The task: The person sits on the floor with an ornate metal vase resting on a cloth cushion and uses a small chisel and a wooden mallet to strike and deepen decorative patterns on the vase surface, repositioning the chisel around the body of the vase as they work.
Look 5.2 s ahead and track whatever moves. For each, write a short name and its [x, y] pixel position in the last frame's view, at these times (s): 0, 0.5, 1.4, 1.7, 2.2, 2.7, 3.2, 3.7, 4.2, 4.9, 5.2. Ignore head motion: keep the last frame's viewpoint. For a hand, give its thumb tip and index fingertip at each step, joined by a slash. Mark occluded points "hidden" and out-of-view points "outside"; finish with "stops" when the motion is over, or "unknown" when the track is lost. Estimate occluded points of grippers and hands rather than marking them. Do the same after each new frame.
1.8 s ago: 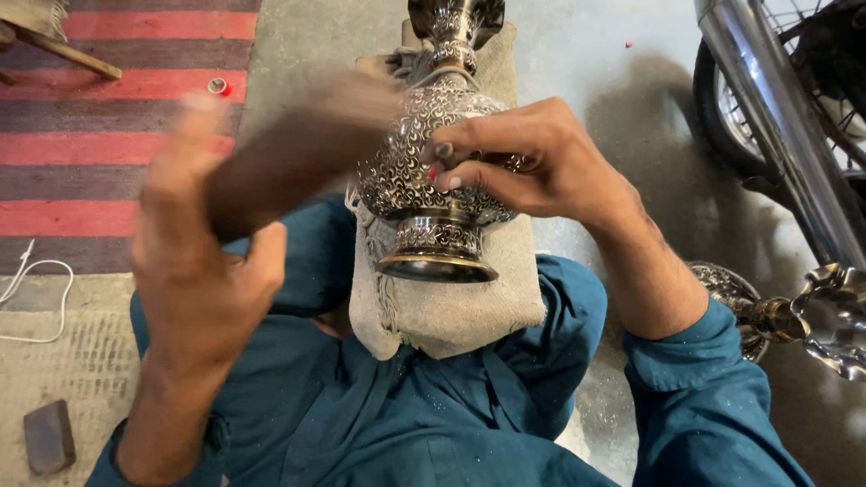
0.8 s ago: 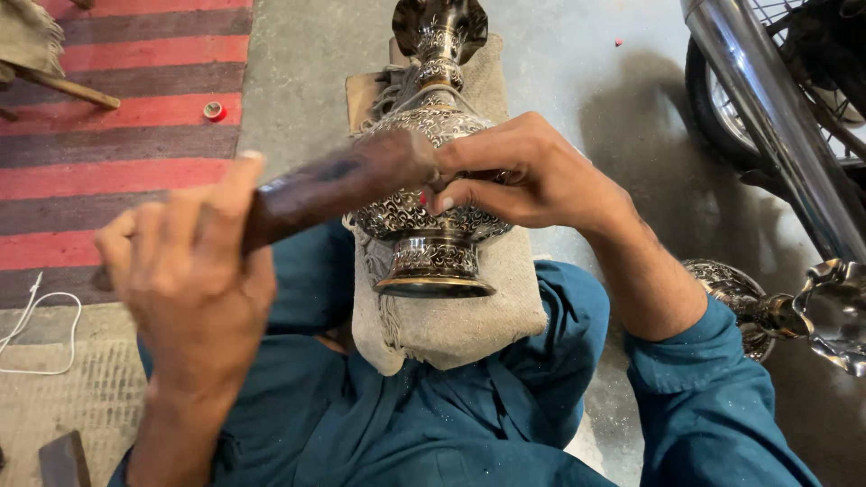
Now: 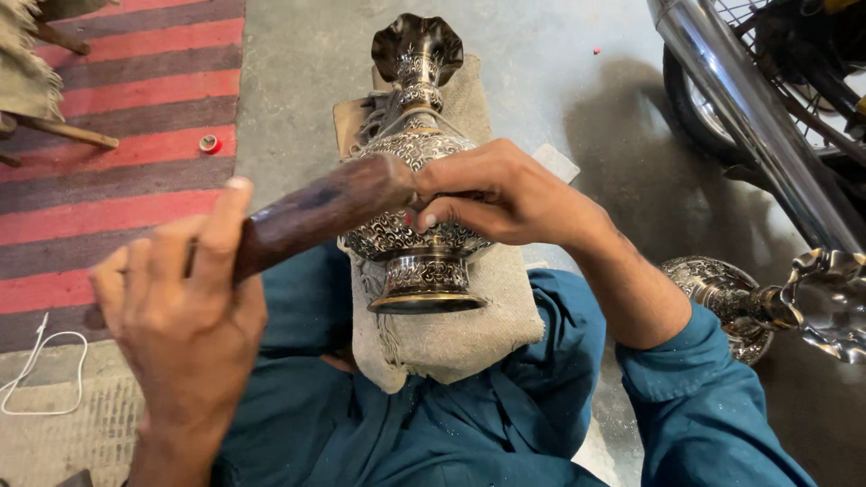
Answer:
dark wooden mallet: [281, 230] [296, 301] hidden hidden hidden [364, 373] [258, 280] [311, 183] [318, 180] [297, 182] [251, 161]
small metal chisel with red tape: [413, 207] [560, 130] hidden hidden [587, 280] [457, 199] [440, 183] [433, 182] stops
left hand: [246, 258]/[220, 188] [316, 337]/[273, 299] [420, 287]/[432, 289] [411, 303]/[405, 296] [388, 318]/[419, 282] [378, 404]/[360, 377] [324, 329]/[287, 291] [281, 242]/[262, 146] [280, 221]/[277, 128] [260, 211]/[262, 130] [268, 218]/[243, 133]
right hand: [426, 218]/[402, 201] [550, 141]/[547, 132] [481, 316]/[484, 321] [534, 299]/[536, 307] [581, 284]/[580, 264] [457, 219]/[450, 196] [437, 205]/[428, 173] [433, 201]/[424, 165] [435, 203]/[427, 174] stops

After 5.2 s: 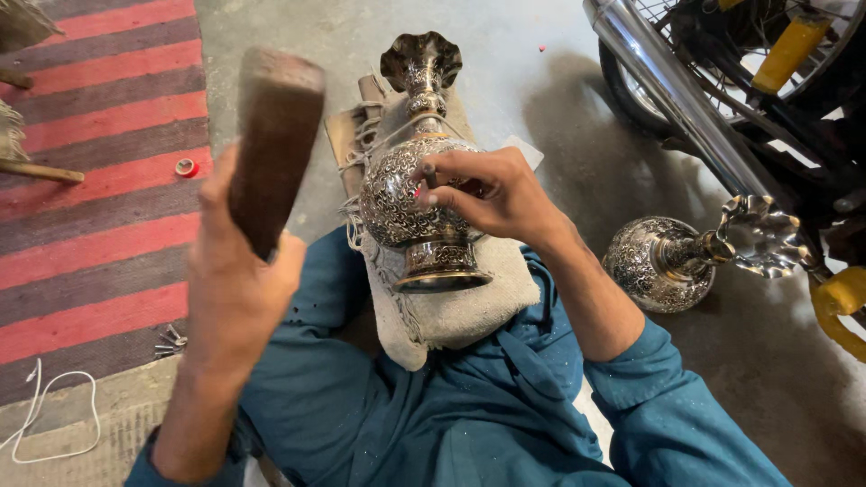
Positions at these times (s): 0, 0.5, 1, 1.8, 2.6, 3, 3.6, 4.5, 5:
dark wooden mallet: [268, 176] [311, 197] [302, 198] [273, 199] [319, 214] [313, 208] [233, 198] [255, 183] [262, 185]
small metal chisel with red tape: [426, 177] [423, 179] [417, 184] [411, 189] [414, 192] [415, 190] [411, 182] stops
left hand: [285, 227]/[263, 151] [286, 237]/[275, 156] [281, 225]/[264, 158] [277, 231]/[262, 161] [298, 253]/[280, 185] [286, 232]/[272, 158] [270, 230]/[237, 174] [285, 224]/[257, 142] [268, 230]/[241, 150]

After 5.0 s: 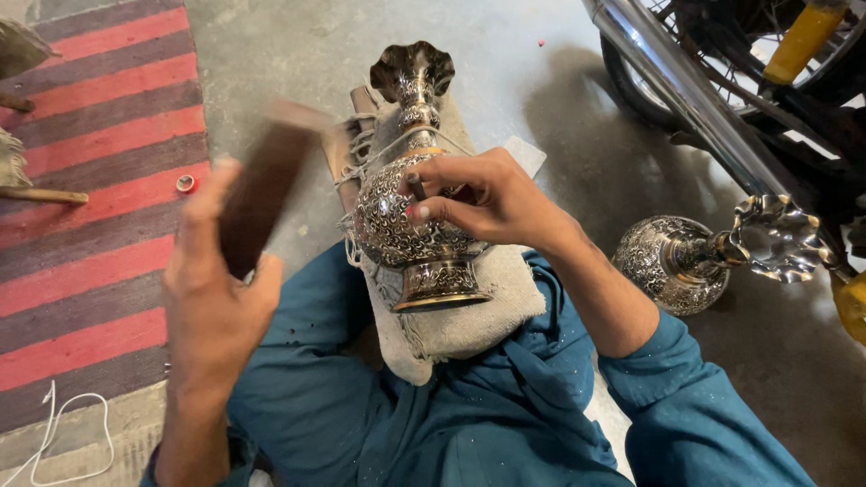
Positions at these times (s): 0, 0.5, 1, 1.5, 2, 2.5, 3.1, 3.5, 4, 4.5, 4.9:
dark wooden mallet: [257, 206] [286, 212] [281, 252] [245, 202] [287, 213] [256, 193] [308, 206] [315, 215] [310, 213] [305, 210] [262, 223]
left hand: [267, 249]/[233, 172] [264, 262]/[244, 190] [324, 296]/[286, 247] [301, 262]/[261, 197] [289, 247]/[271, 161] [292, 249]/[256, 172] [292, 251]/[261, 173] [293, 246]/[272, 174] [293, 246]/[266, 179] [293, 252]/[259, 184] [286, 267]/[252, 217]

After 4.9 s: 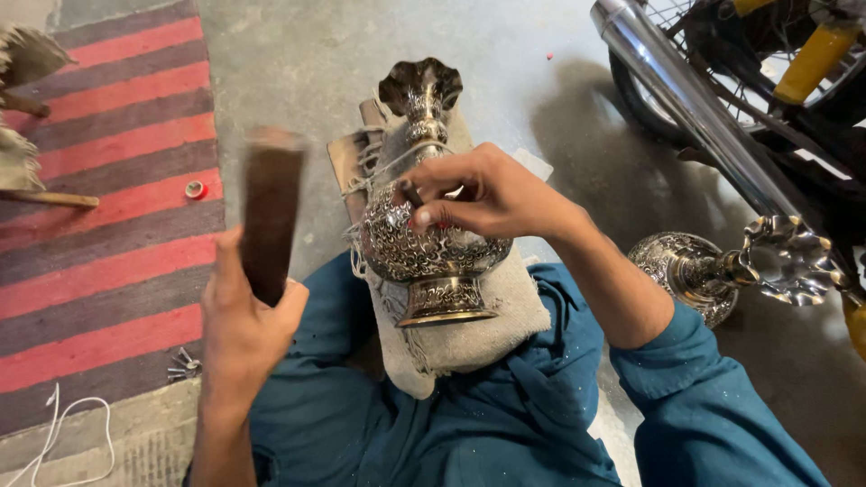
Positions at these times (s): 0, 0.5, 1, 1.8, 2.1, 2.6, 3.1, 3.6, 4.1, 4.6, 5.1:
dark wooden mallet: [268, 233] [271, 222] [307, 224] [249, 224] [309, 229] [288, 262] [265, 241] [311, 241] [300, 240] [261, 250] [288, 248]
small metal chisel with red tape: [413, 196] [410, 205] [409, 204] [410, 203] [409, 203] [405, 211] [406, 214] [405, 212] [403, 212] [401, 210] [418, 192]
left hand: [290, 277]/[258, 226] [297, 272]/[257, 208] [287, 268]/[251, 194] [285, 257]/[257, 196] [285, 263]/[272, 191] [321, 305]/[297, 279] [309, 289]/[269, 239] [297, 283]/[250, 214] [292, 276]/[265, 212] [291, 272]/[263, 209] [293, 293]/[269, 241]
right hand: [422, 219]/[399, 190] [420, 228]/[399, 195] [416, 228]/[396, 201] [419, 227]/[398, 196] [417, 228]/[400, 203] [417, 237]/[397, 199] [415, 241]/[399, 213] [415, 238]/[405, 217] [416, 240]/[396, 210] [414, 238]/[392, 209] [429, 191]/[408, 175]

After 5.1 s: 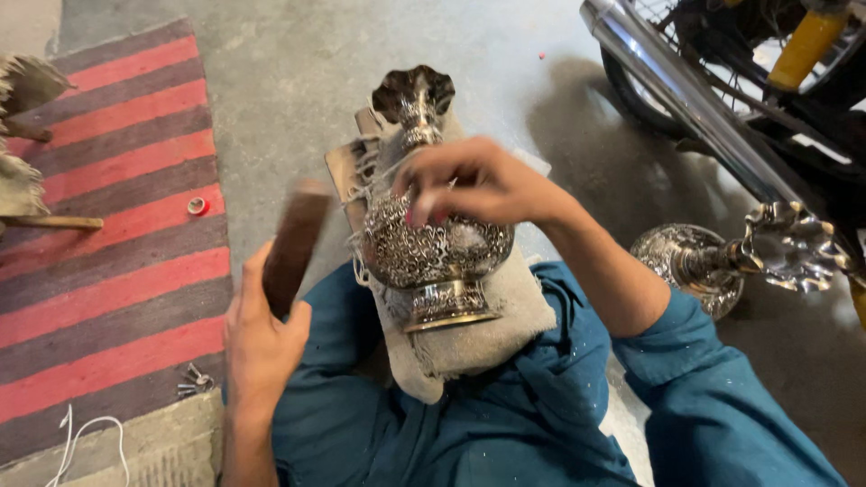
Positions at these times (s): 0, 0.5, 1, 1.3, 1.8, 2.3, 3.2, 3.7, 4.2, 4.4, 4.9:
dark wooden mallet: [291, 260] [371, 350] [382, 309] [382, 309] [395, 323] [345, 337] [329, 215] [312, 199] [306, 222] [313, 222] [279, 196]
small metal chisel with red tape: [417, 198] [548, 230] [535, 236] [535, 225] [553, 201] [453, 208] [445, 203] [445, 202] [441, 207] [440, 208] [446, 197]
left hand: [297, 304]/[271, 253] [379, 367]/[354, 326] [401, 330]/[409, 302] [414, 332]/[420, 299] [409, 345]/[397, 313] [375, 378]/[355, 352] [291, 249]/[290, 173] [282, 253]/[277, 179] [261, 248]/[274, 184] [270, 254]/[269, 184] [280, 271]/[245, 201]
right hand: [427, 197]/[406, 181] [552, 232]/[550, 212] [532, 240]/[538, 219] [538, 228]/[542, 206] [548, 205]/[554, 187] [445, 220]/[440, 195] [435, 219]/[436, 190] [439, 217]/[435, 185] [441, 218]/[431, 187] [438, 217]/[427, 186] [437, 210]/[433, 181]

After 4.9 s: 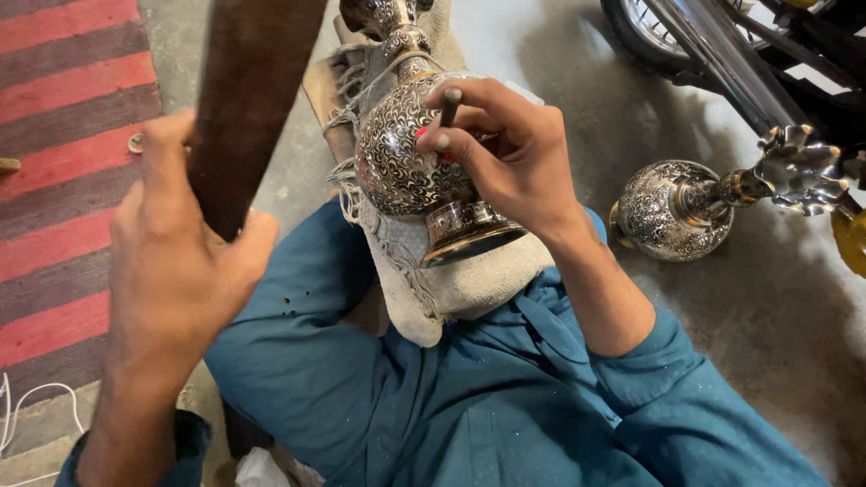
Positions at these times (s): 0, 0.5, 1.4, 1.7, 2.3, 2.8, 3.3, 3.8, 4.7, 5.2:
dark wooden mallet: [246, 115] [263, 110] [234, 98] [276, 137] [281, 231] [310, 154] [323, 150] [311, 147] [294, 172] [304, 163]
small metal chisel with red tape: [445, 118] [442, 128] [434, 125] [432, 125] [454, 140] [451, 136] [443, 144] [449, 136] [442, 138] [438, 145]
left hand: [254, 205]/[206, 114] [252, 191]/[213, 63] [210, 170]/[231, 59] [223, 191]/[236, 94] [315, 284]/[258, 220] [256, 220]/[231, 107] [258, 198]/[261, 88] [255, 200]/[242, 95] [242, 199]/[251, 109] [248, 202]/[233, 119]
right hand: [435, 134]/[431, 98] [430, 144]/[430, 107] [431, 142]/[422, 101] [433, 142]/[425, 98] [443, 150]/[441, 125] [444, 145]/[444, 116] [441, 143]/[442, 120] [443, 141]/[442, 116] [438, 147]/[431, 124] [435, 151]/[425, 128]

